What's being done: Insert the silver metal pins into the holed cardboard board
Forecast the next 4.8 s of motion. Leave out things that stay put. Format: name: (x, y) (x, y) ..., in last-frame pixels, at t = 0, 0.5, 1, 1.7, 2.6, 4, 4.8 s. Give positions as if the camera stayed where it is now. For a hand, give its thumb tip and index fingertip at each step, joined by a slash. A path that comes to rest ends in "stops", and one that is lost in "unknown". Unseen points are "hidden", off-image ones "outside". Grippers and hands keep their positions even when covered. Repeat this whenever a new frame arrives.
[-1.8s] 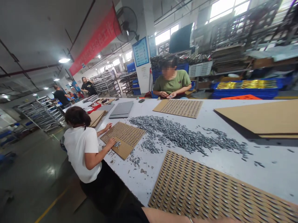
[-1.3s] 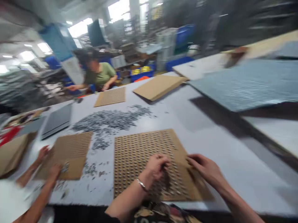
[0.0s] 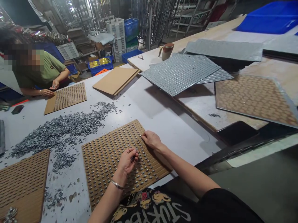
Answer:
handful of silver metal pins: (134, 159) (133, 158) (138, 158) (136, 161) (138, 159) (141, 162) (138, 163)
left hand: (137, 150)/(135, 150) (136, 150)/(134, 149) (140, 151)/(137, 151) (138, 149)/(137, 153) (140, 152)/(138, 151) (144, 153)/(143, 153) (142, 154)/(139, 154)
right hand: (143, 136)/(143, 138) (141, 134)/(142, 137) (140, 149)/(141, 153) (145, 141)/(145, 144) (141, 149)/(141, 150) (149, 148)/(149, 150) (146, 146)/(146, 145)

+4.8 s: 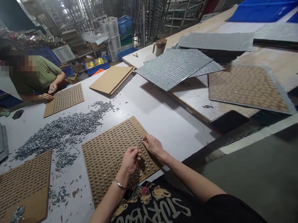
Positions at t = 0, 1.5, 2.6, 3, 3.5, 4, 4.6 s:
handful of silver metal pins: (136, 157) (133, 159) (140, 161) (140, 165) (136, 163) (140, 161) (138, 164)
left hand: (139, 149)/(137, 149) (134, 148)/(136, 151) (142, 152)/(140, 154) (143, 154)/(141, 158) (140, 153)/(138, 154) (143, 155)/(140, 154) (142, 156)/(140, 155)
right hand: (144, 141)/(144, 140) (146, 144)/(145, 145) (143, 156)/(141, 156) (148, 152)/(147, 152) (148, 146)/(148, 149) (145, 150)/(144, 149) (150, 148)/(149, 151)

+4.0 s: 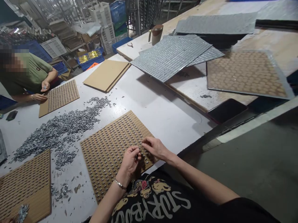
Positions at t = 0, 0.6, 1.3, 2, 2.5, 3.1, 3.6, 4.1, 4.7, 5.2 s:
handful of silver metal pins: (138, 155) (136, 158) (142, 157) (137, 158) (139, 160) (143, 158) (138, 158) (140, 161) (141, 160) (137, 158)
left hand: (141, 149)/(138, 149) (140, 150)/(138, 149) (144, 151)/(142, 151) (138, 147)/(137, 151) (141, 150)/(140, 151) (145, 150)/(145, 154) (140, 148)/(140, 149) (144, 153)/(141, 152) (145, 152)/(142, 151) (139, 151)/(138, 151)
right hand: (143, 144)/(141, 143) (147, 142)/(147, 144) (146, 151)/(144, 152) (151, 145)/(150, 147) (149, 144)/(148, 142) (146, 154)/(146, 155) (153, 147)/(151, 148) (152, 146)/(150, 145) (156, 147)/(156, 148) (153, 150)/(152, 152)

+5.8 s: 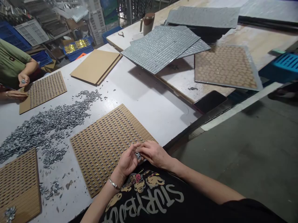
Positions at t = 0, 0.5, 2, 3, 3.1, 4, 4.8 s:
handful of silver metal pins: (138, 156) (130, 156) (128, 156) (133, 157) (137, 154) (129, 156) (129, 157)
left hand: (133, 144)/(141, 144) (134, 148)/(133, 148) (131, 146)/(131, 149) (138, 150)/(135, 149) (139, 151)/(136, 150) (130, 146)/(128, 150) (131, 148)/(129, 148)
right hand: (141, 155)/(136, 153) (149, 144)/(148, 146) (143, 139)/(144, 141) (141, 141)/(141, 143) (141, 147)/(141, 149) (151, 145)/(151, 145) (148, 146)/(146, 146)

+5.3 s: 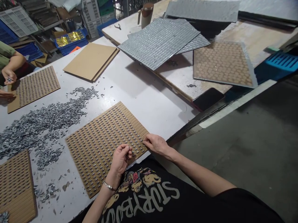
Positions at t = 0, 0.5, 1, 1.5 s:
handful of silver metal pins: (127, 155) (131, 156) (137, 159) (130, 154)
left hand: (130, 147)/(127, 146) (134, 148)/(133, 149) (141, 150)/(140, 152) (133, 149)/(130, 147)
right hand: (144, 142)/(146, 143) (142, 146)/(142, 147) (147, 145)/(147, 147) (149, 148)/(147, 147)

